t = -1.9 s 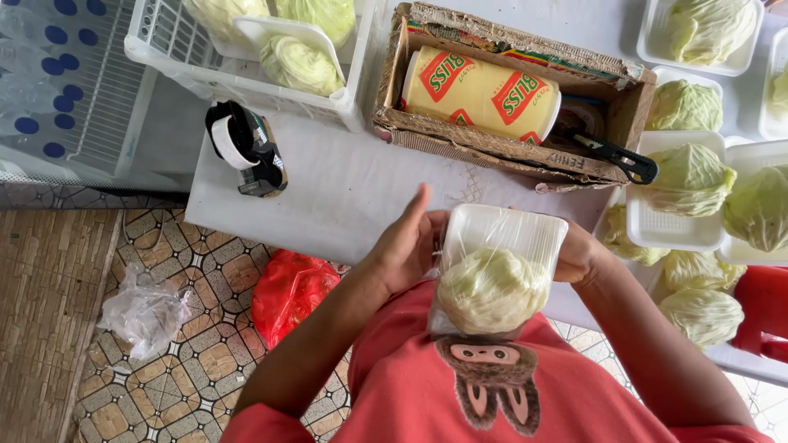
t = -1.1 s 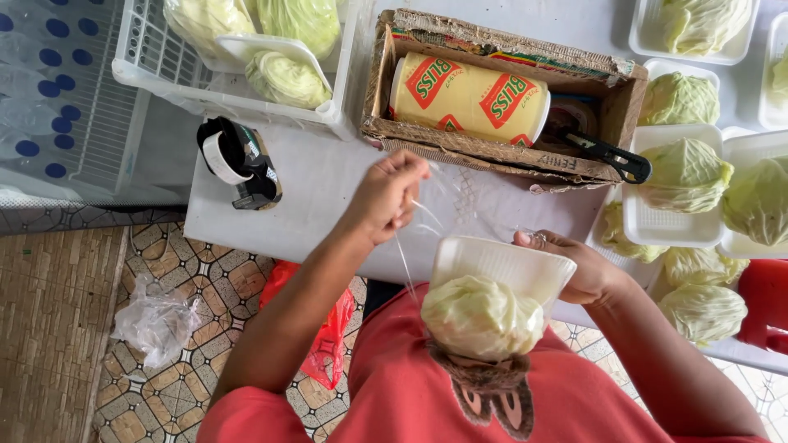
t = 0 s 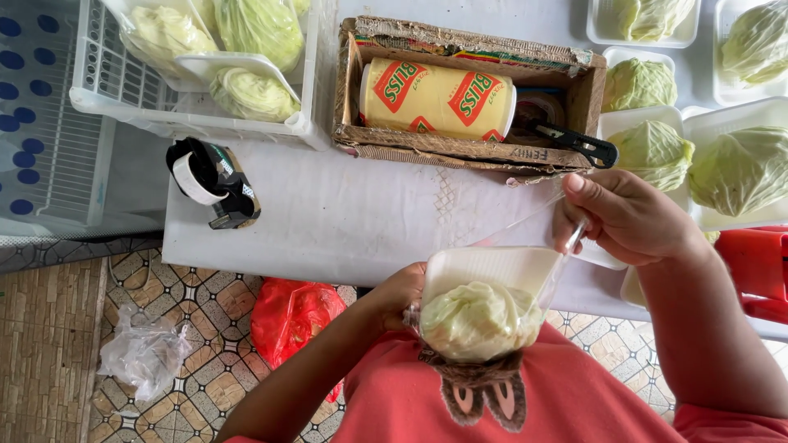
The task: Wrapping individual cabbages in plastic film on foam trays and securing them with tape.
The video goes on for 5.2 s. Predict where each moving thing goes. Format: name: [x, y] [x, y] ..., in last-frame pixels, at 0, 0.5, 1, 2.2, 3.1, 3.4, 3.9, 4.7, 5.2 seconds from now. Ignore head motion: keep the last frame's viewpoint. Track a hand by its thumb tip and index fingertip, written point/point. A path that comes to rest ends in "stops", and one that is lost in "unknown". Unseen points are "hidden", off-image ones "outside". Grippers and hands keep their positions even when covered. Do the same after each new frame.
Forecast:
cabbage on a white foam tray with plastic film: [483, 308] [488, 310] [484, 312] [482, 316] [475, 311] [438, 262] [466, 227] [474, 257] [485, 286]
left hand: [441, 292]/[455, 288] [455, 281]/[462, 290] [452, 282]/[457, 290] [535, 283]/[507, 258] [512, 246]/[483, 272] [427, 187]/[428, 209] [376, 193]/[420, 203] [448, 273]/[448, 260] [461, 312]/[461, 282]
right hand: [571, 178]/[595, 225] [524, 208]/[556, 247] [490, 236]/[498, 264] [514, 245]/[500, 267] [498, 219]/[468, 237] [501, 213]/[467, 229] [552, 163]/[534, 187] [539, 131]/[506, 158] [493, 214]/[478, 239]

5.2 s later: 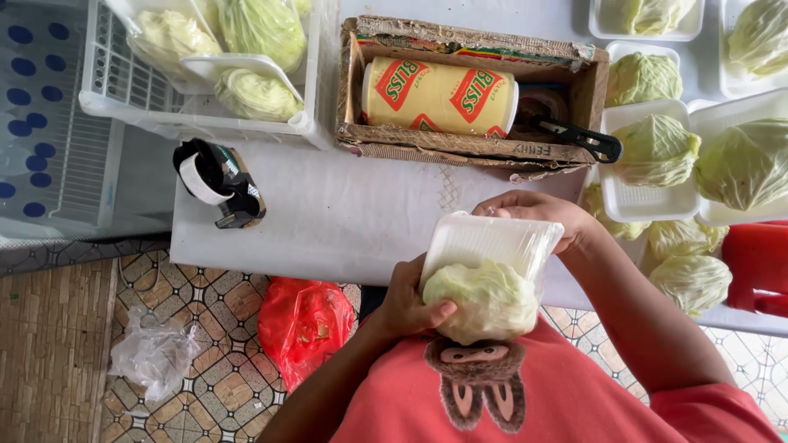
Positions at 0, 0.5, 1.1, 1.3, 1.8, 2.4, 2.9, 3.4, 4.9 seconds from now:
cabbage on a white foam tray with plastic film: [485, 283] [486, 289] [480, 283] [477, 285] [476, 287] [476, 288] [475, 286] [468, 285] [475, 294]
left hand: [460, 309]/[461, 279] [458, 318]/[461, 287] [454, 307]/[458, 278] [450, 307]/[450, 286] [452, 313]/[446, 291] [455, 323]/[449, 291] [411, 275]/[395, 255] [434, 222]/[433, 230] [432, 230]/[439, 237]
right hand: [492, 211]/[478, 237] [483, 161]/[479, 170] [551, 202]/[517, 229] [555, 209]/[524, 215] [522, 159]/[506, 196] [486, 214]/[473, 238] [484, 218]/[472, 240] [483, 227]/[470, 252] [501, 239]/[478, 267]

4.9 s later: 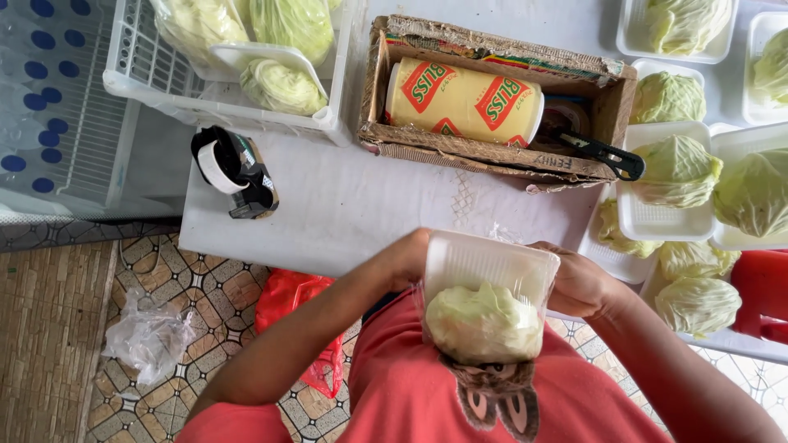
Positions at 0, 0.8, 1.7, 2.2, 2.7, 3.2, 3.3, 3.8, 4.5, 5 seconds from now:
left hand: [445, 235]/[451, 242] [397, 240]/[403, 245] [415, 254]/[421, 258] [417, 257]/[423, 259] [417, 259]/[425, 262] [414, 263]/[422, 265] [416, 265]/[424, 266] [465, 286]/[476, 287] [469, 295]/[481, 297] [472, 293]/[486, 297]
right hand: [517, 249]/[492, 276] [542, 186]/[543, 212] [549, 258]/[539, 246] [548, 248]/[540, 259] [557, 241]/[566, 254] [576, 198]/[591, 213] [572, 202]/[589, 214] [550, 226]/[558, 267] [557, 214]/[566, 263] [537, 193]/[539, 212]

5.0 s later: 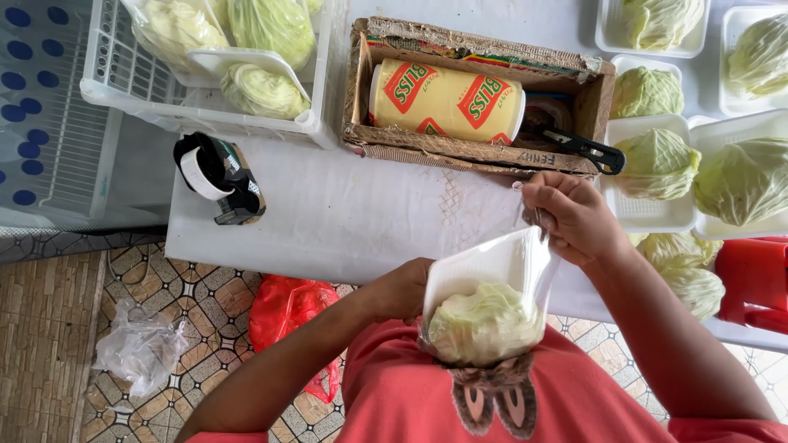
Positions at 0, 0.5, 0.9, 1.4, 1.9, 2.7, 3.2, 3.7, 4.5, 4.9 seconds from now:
cabbage on a white foam tray with plastic film: [484, 305] [484, 312] [484, 312] [480, 308] [472, 304] [471, 307] [469, 312] [469, 314] [461, 303] [427, 243]
left hand: [464, 290]/[478, 292] [457, 290]/[470, 291] [459, 289]/[468, 289] [462, 296]/[473, 299] [460, 288]/[468, 289] [455, 293]/[461, 289] [438, 295]/[443, 286] [429, 285]/[432, 275] [483, 244]/[462, 265] [362, 181]/[384, 204]
right hand: [525, 187]/[527, 207] [516, 227]/[518, 234] [515, 233]/[524, 247] [491, 242]/[489, 251] [490, 249]/[484, 257] [519, 283]/[507, 286] [522, 292]/[506, 292] [520, 296]/[502, 293] [488, 277]/[463, 268] [534, 233]/[499, 220]

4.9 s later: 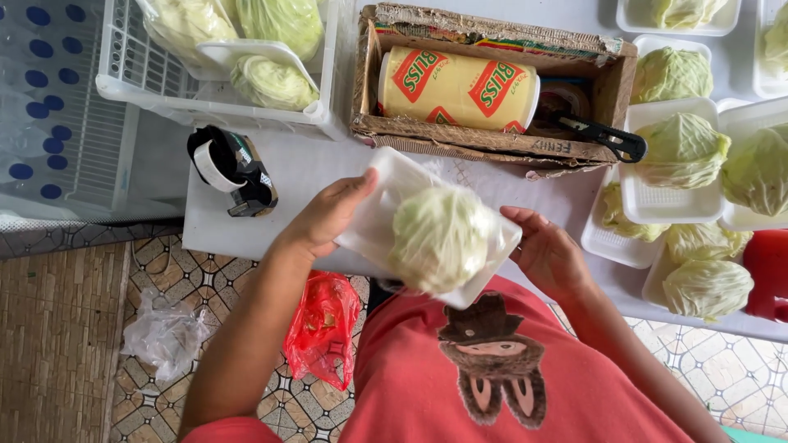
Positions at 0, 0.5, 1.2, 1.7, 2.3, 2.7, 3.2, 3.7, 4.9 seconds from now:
cabbage on a white foam tray with plastic film: [433, 231] [486, 253] [486, 301] [487, 298] [488, 312] [485, 324] [483, 326] [486, 318] [483, 330]
left hand: [367, 169]/[390, 193] [385, 205]/[440, 232] [465, 274]/[470, 268] [464, 223]/[469, 220] [474, 275]/[468, 273] [496, 305]/[465, 298] [486, 266]/[461, 276] [504, 269]/[490, 271] [485, 212]/[485, 217]
right hand: [546, 221]/[509, 208] [587, 211]/[499, 216] [577, 238]/[509, 256] [579, 241]/[508, 253] [588, 251]/[510, 259] [584, 265]/[506, 269] [581, 275]/[501, 283] [574, 260]/[505, 268] [585, 279]/[516, 284]

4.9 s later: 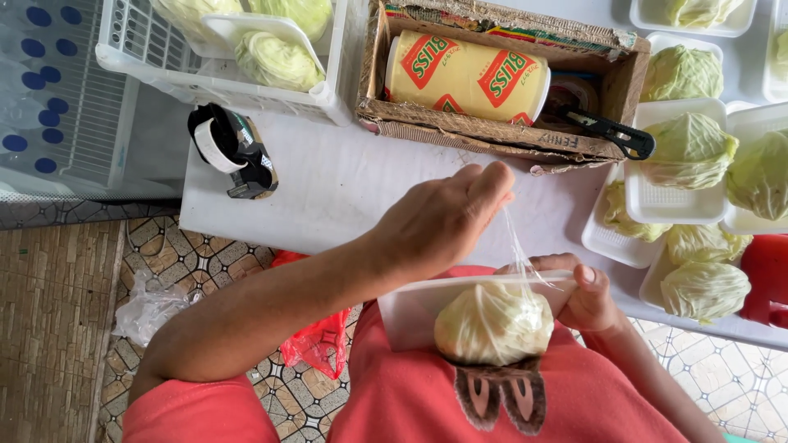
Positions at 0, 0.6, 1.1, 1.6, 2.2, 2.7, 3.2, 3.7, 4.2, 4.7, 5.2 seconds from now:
cabbage on a white foam tray with plastic film: [485, 317] [479, 314] [476, 311] [479, 304] [492, 270] [484, 225] [450, 123] [467, 148] [468, 168] [466, 166] [487, 212]
left hand: [495, 197]/[494, 201] [495, 243]/[480, 244] [493, 292]/[494, 291] [482, 277]/[481, 283] [537, 292]/[483, 234] [506, 240]/[473, 192] [398, 99]/[421, 101] [418, 128]/[441, 129] [431, 155]/[445, 153] [443, 182]/[432, 158] [487, 283]/[487, 230]
right hand: [590, 271]/[519, 274] [581, 277]/[502, 263] [578, 257]/[507, 269] [579, 245]/[493, 264] [565, 165]/[517, 203] [503, 100]/[483, 155] [527, 213]/[518, 174] [535, 171]/[526, 172] [501, 175]/[494, 161] [583, 173]/[539, 163] [604, 169]/[525, 168]

